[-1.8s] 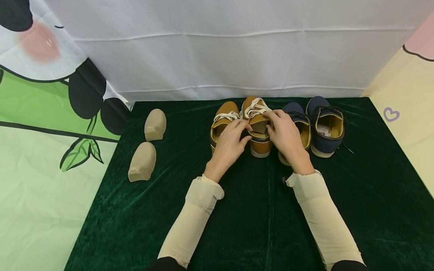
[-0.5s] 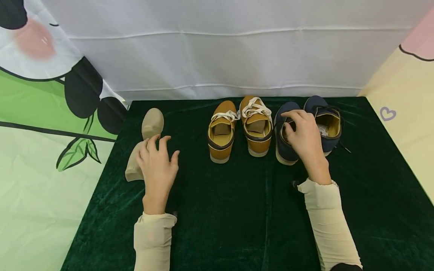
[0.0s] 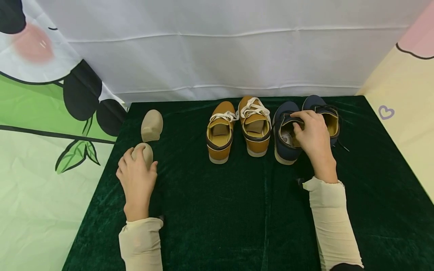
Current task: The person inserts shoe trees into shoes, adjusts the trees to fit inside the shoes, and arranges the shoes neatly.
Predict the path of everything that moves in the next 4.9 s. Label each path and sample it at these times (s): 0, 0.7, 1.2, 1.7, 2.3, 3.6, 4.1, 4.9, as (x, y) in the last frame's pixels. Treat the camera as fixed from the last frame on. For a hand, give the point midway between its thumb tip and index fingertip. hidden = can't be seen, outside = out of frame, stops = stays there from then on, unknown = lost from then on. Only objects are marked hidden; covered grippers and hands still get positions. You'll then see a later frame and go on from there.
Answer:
beige shoe tree: (140, 160) (141, 160) (146, 158) (162, 148) (185, 143) (253, 138) (270, 141) (292, 142)
left hand: (145, 153) (136, 165) (140, 162) (159, 152) (185, 148) (255, 148) (272, 152) (290, 142)

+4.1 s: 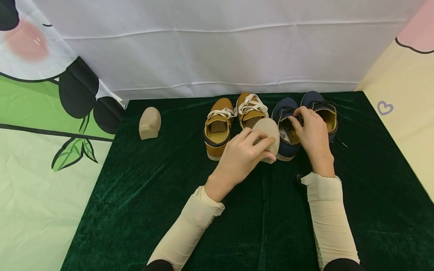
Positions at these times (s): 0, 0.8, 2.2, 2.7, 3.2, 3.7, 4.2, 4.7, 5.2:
beige shoe tree: (267, 138) (288, 139) (292, 134) (290, 133) (291, 131) stops
left hand: (269, 148) (287, 139) (289, 125) (285, 127) (286, 126) (285, 125) (285, 129) stops
right hand: (286, 117) (290, 116) (294, 124) (295, 123) (295, 124) (294, 123) (293, 122) (290, 124) (290, 125)

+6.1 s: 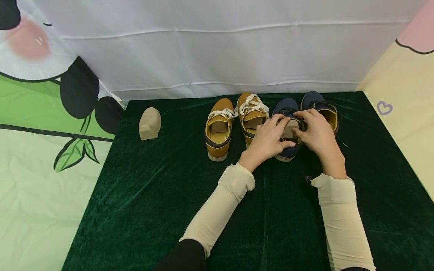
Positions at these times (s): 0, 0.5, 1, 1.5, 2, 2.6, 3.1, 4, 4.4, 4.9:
left hand: (286, 131) (285, 132) (286, 134) (286, 134) (276, 128) (241, 120) (213, 115) (165, 112) (153, 115) (147, 122)

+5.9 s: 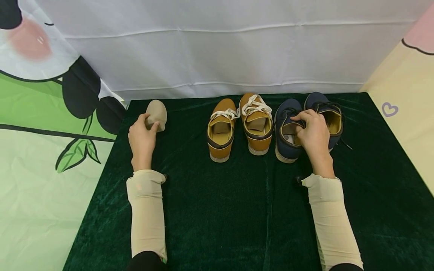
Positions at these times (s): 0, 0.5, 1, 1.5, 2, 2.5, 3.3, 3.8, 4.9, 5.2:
beige shoe tree: (156, 115) (167, 109) (192, 108) (230, 113) (264, 117) (298, 125) (326, 129) (333, 129) (338, 121) (337, 120)
left hand: (148, 118) (161, 111) (186, 110) (226, 116) (261, 122) (296, 130) (324, 129) (335, 123) (331, 116) (326, 114)
right hand: (289, 123) (290, 123) (290, 122) (302, 118) (318, 115) (327, 111) (328, 108) (328, 109) (334, 117) (336, 116)

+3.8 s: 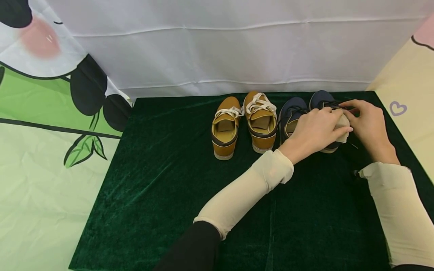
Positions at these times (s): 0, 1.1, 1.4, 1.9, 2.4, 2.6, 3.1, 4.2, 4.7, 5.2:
beige shoe tree: (340, 126) (344, 119) (344, 118) (341, 119) (340, 119) (339, 119) (337, 119) (334, 120) stops
left hand: (342, 121) (337, 114) (333, 112) (329, 115) (327, 121) (327, 122) (326, 123) (319, 137) stops
right hand: (335, 107) (341, 115) (342, 114) (340, 113) (337, 113) (335, 113) (332, 113) (328, 114) stops

